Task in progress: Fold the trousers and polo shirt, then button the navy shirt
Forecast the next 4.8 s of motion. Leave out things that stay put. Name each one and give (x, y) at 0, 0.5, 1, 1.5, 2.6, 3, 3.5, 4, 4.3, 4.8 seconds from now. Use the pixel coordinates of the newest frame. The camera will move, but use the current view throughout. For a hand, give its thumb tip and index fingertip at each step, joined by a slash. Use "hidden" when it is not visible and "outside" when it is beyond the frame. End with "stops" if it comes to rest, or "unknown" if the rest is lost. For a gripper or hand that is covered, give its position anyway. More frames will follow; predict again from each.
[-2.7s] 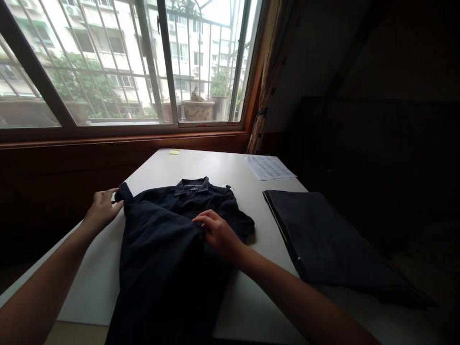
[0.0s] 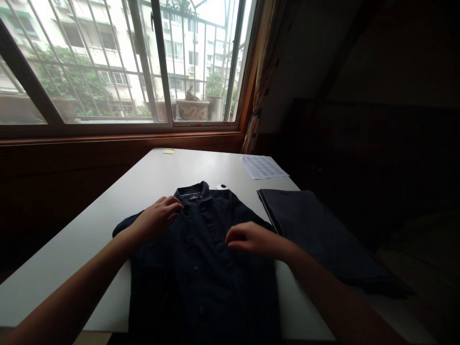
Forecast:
navy button-up shirt: (199, 255) (196, 251) (198, 244) (198, 238) (197, 236) (197, 235) (201, 232) stops
left hand: (178, 216)/(185, 211) (190, 204)/(190, 204) (197, 202)/(199, 201) (193, 208)/(197, 206) (195, 204)/(195, 205) (195, 202)/(194, 203) (198, 199)/(198, 198) (200, 201)/(200, 201) stops
right hand: (231, 247)/(227, 246) (206, 201)/(200, 200) (208, 198)/(204, 199) (212, 199)/(207, 198) (203, 205)/(208, 204) (209, 202)/(206, 201) (207, 194)/(205, 194) (206, 194)/(205, 198) (206, 196)/(205, 198) (205, 199)/(204, 198)

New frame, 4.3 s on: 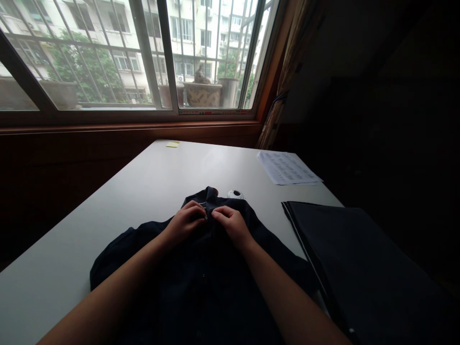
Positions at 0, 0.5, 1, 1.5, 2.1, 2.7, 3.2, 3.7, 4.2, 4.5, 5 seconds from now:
left hand: (206, 220)/(206, 218) (207, 221)/(208, 219) (207, 222)/(208, 221) (207, 225)/(208, 222) (206, 225)/(208, 222) (207, 223)/(207, 222) (208, 223)/(208, 221) (206, 223)/(206, 221) (206, 222)/(204, 221) (206, 223)/(208, 207) (206, 223)/(208, 215)
right hand: (213, 213)/(211, 214) (212, 217)/(211, 215) (214, 223)/(212, 220) (214, 225)/(212, 223) (212, 223)/(209, 219) (210, 218)/(211, 220) stops

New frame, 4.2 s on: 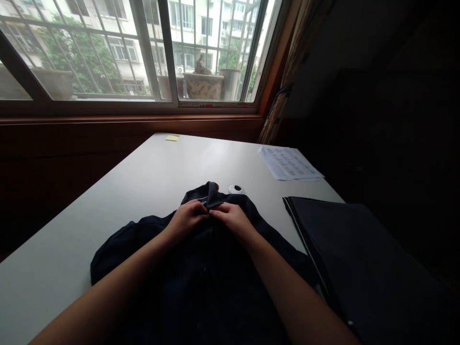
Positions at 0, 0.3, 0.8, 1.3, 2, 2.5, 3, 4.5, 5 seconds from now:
left hand: (208, 216)/(206, 215) (208, 217)/(209, 202) (207, 218)/(210, 210) (207, 216)/(206, 212) stops

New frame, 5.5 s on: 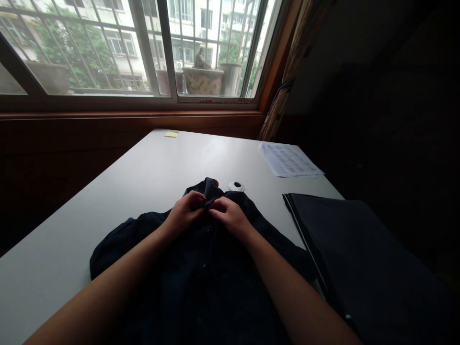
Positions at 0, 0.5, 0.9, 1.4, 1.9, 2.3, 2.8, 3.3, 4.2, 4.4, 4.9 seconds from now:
left hand: (204, 209)/(204, 201) (204, 209)/(203, 211) (207, 210)/(207, 210) (205, 211)/(203, 208) (204, 210)/(198, 208) (205, 210)/(196, 210) stops

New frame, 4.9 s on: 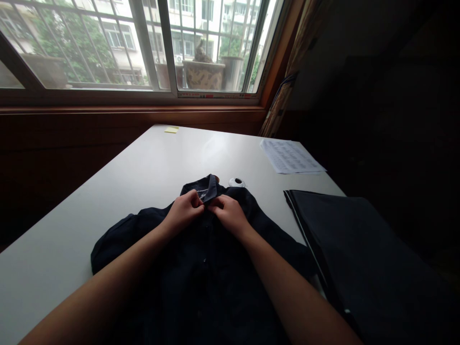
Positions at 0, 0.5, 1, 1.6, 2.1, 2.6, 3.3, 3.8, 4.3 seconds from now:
left hand: (203, 207)/(196, 207) (203, 205)/(199, 205) (205, 204)/(199, 205) (200, 202)/(197, 200) (195, 204)/(201, 200) (192, 199)/(195, 198) (196, 204)/(200, 202) stops
right hand: (211, 207)/(208, 205) (213, 205)/(211, 203) (213, 203)/(211, 202) (216, 200)/(213, 200) (216, 204)/(213, 203) (205, 216)/(204, 200) (211, 211)/(210, 195) stops

